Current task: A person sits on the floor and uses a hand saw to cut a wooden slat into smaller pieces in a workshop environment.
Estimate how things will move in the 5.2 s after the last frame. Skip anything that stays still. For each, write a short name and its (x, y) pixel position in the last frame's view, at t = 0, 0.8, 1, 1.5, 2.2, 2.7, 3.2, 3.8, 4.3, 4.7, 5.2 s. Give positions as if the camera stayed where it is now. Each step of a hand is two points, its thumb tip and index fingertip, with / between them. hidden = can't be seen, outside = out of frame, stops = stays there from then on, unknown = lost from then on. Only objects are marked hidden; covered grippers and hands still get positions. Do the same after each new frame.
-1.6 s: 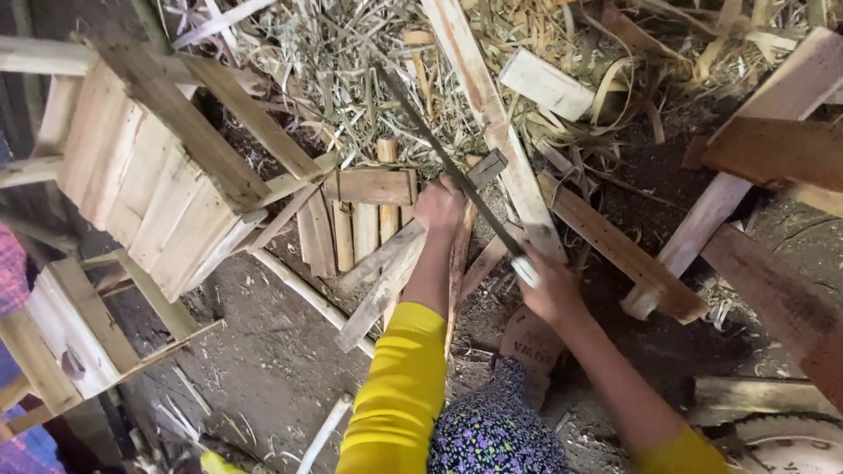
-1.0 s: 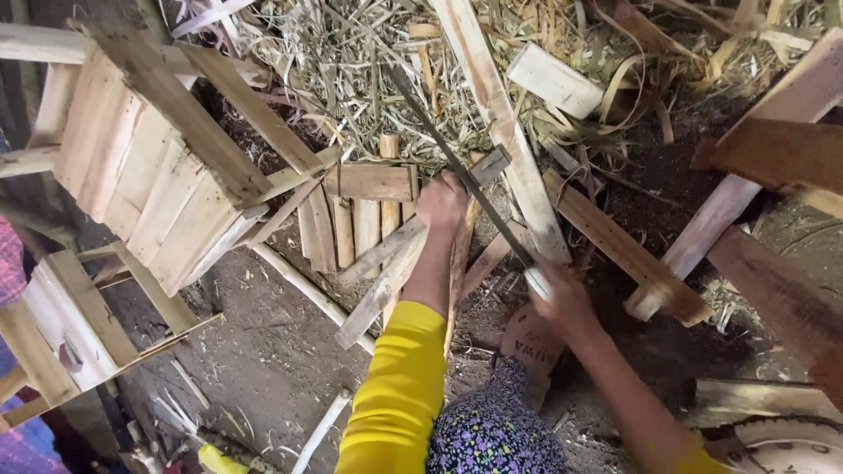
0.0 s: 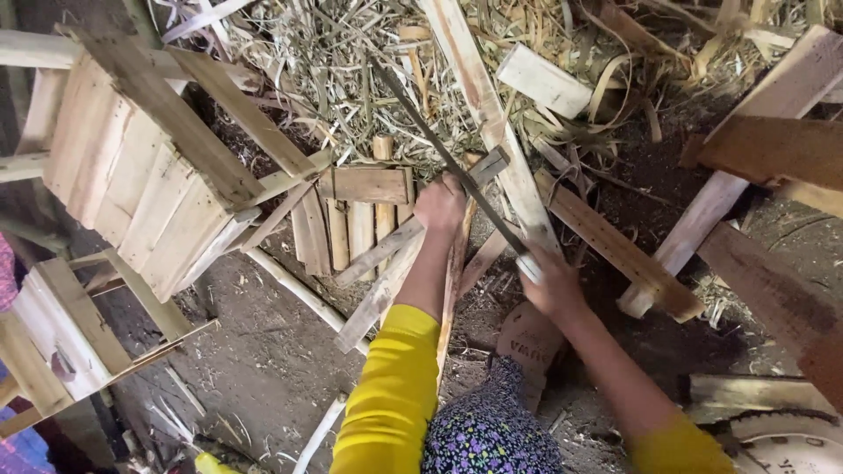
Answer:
hand saw: (460, 175) (527, 239) (534, 243) (555, 211) (517, 213) (513, 220) (498, 219) (493, 207) (492, 204) (504, 206) (501, 205)
pair of grey wooden slats: (416, 236) (407, 242) (411, 236) (416, 236) (413, 239) (416, 238) (418, 230) (422, 226) (422, 227) (424, 224) (424, 220)
left hand: (444, 173)/(456, 192) (430, 169)/(441, 201) (435, 165)/(445, 192) (460, 200)/(446, 175) (466, 185)/(449, 172) (466, 185)/(450, 170) (445, 178)/(449, 174) (458, 172)/(454, 178) (472, 214)/(445, 182) (473, 209)/(454, 174) (461, 163)/(459, 173)
right hand: (528, 277)/(525, 246) (590, 354)/(594, 320) (600, 360)/(607, 326) (610, 352)/(627, 321) (582, 344)/(590, 309) (573, 333)/(579, 302) (566, 324)/(569, 292) (566, 309)/(566, 280) (566, 311)/(567, 282) (567, 314)/(569, 286) (558, 319)/(573, 285)

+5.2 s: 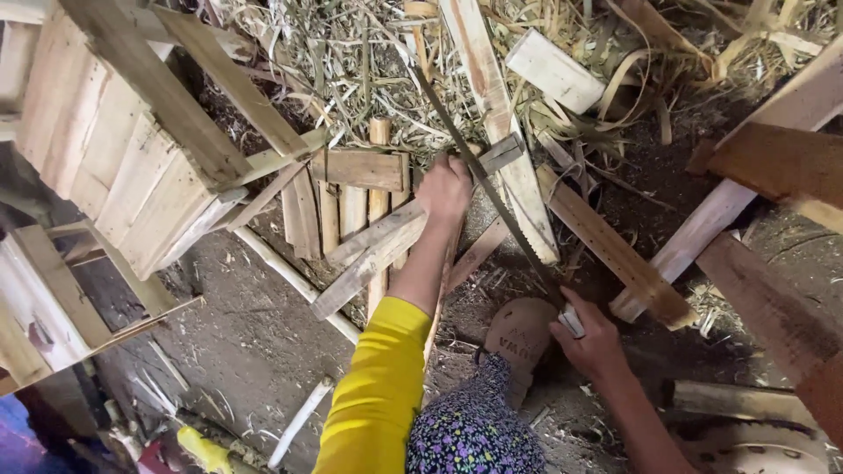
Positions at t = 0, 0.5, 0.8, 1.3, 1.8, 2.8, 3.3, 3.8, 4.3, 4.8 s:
hand saw: (498, 204) (477, 183) (495, 215) (483, 191) (484, 205) (498, 214) (500, 221) (503, 215) (514, 222) (501, 214)
pair of grey wooden slats: (418, 216) (414, 215) (408, 214) (409, 215) (409, 212) (407, 209) (403, 204) (405, 204) (403, 202) (397, 202)
left hand: (459, 159)/(456, 168) (444, 159)/(441, 158) (432, 159)/(431, 160) (442, 165)/(437, 163) (440, 159)/(439, 154) (442, 153)/(439, 154) (441, 151)/(437, 153) (442, 151)/(445, 160) stops
right hand: (550, 324)/(567, 290) (524, 295)/(533, 268) (556, 322)/(569, 288) (519, 284)/(534, 252) (537, 310)/(544, 285) (556, 326)/(566, 294) (555, 334)/(567, 299) (558, 328)/(570, 295) (574, 332)/(576, 303) (551, 317)/(557, 289)

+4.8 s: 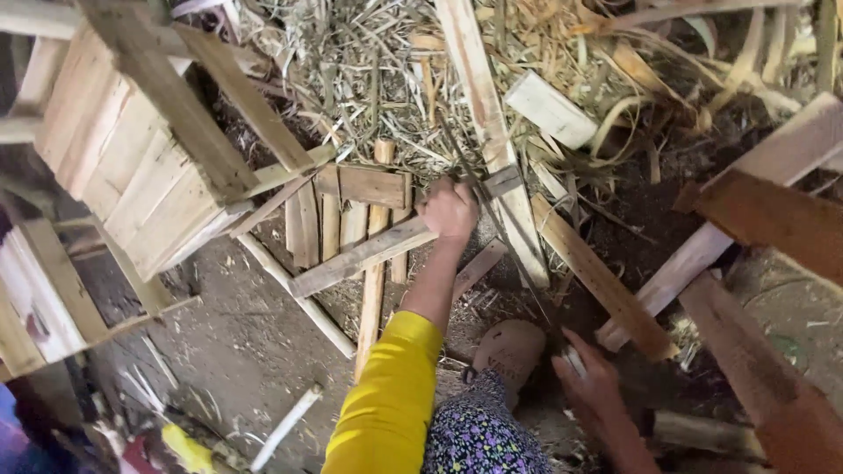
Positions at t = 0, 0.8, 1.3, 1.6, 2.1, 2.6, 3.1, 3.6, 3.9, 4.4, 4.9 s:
hand saw: (511, 250) (492, 183) (470, 177) (526, 266) (529, 284) (515, 257) (514, 257) (504, 249) (508, 258) (510, 259) (514, 274)
left hand: (460, 184)/(462, 191) (462, 185)/(460, 188) (458, 187)/(455, 189) (465, 184)/(466, 189) (464, 180)/(463, 188) (464, 183)/(463, 184) (474, 193)/(463, 183) (471, 207)/(457, 191) (470, 211)/(449, 200) (465, 209)/(449, 206) (466, 201)/(451, 183)
right hand: (558, 361)/(565, 330) (521, 291)/(530, 268) (507, 286)/(521, 257) (567, 386)/(578, 356) (567, 400)/(580, 367) (558, 371)/(570, 341) (558, 375)/(569, 343) (551, 372)/(566, 337) (554, 376)/(568, 339) (559, 383)/(575, 345) (572, 405)/(576, 368)

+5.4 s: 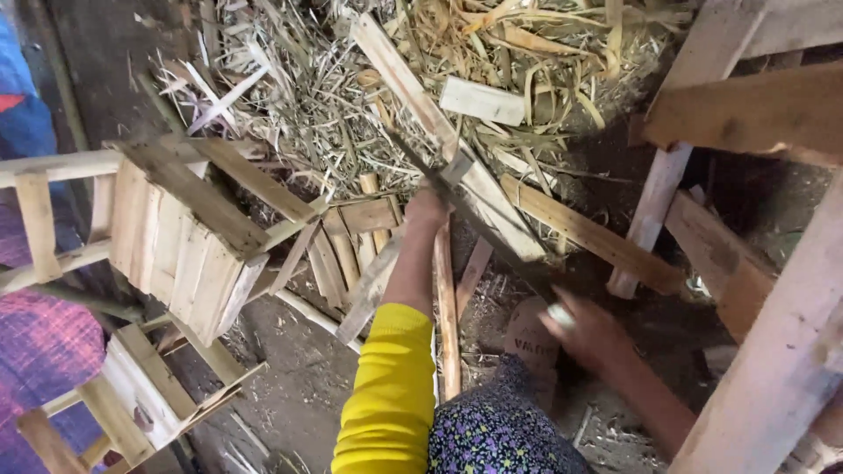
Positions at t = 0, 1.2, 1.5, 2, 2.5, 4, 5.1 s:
hand saw: (477, 226) (520, 263) (467, 205) (465, 205) (466, 206) (505, 250) (488, 222)
left hand: (451, 209)/(438, 210) (438, 194)/(429, 191) (454, 207)/(443, 203) (454, 206)/(445, 207) (457, 202)/(437, 198) (451, 203)/(436, 188) (460, 200)/(443, 188)
right hand: (551, 329)/(560, 297) (593, 371)/(604, 331) (519, 296)/(536, 283) (523, 300)/(539, 272) (532, 298)/(538, 268) (561, 341)/(568, 307) (545, 301)/(556, 277)

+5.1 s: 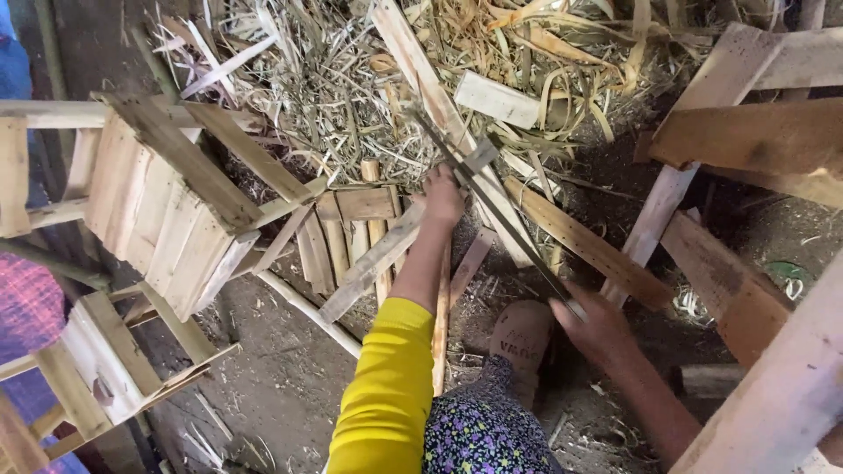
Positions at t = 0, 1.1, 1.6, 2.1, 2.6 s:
hand saw: (497, 215) (513, 234) (510, 234) (523, 208) (535, 203)
left hand: (466, 190)/(449, 176) (455, 195)/(440, 165) (443, 181)/(436, 165) (455, 187)/(446, 155) (455, 184)/(438, 171)
right hand: (550, 301)/(560, 277) (581, 337)/(583, 312) (577, 340)/(581, 311) (584, 338)/(590, 309) (589, 330)/(598, 304)

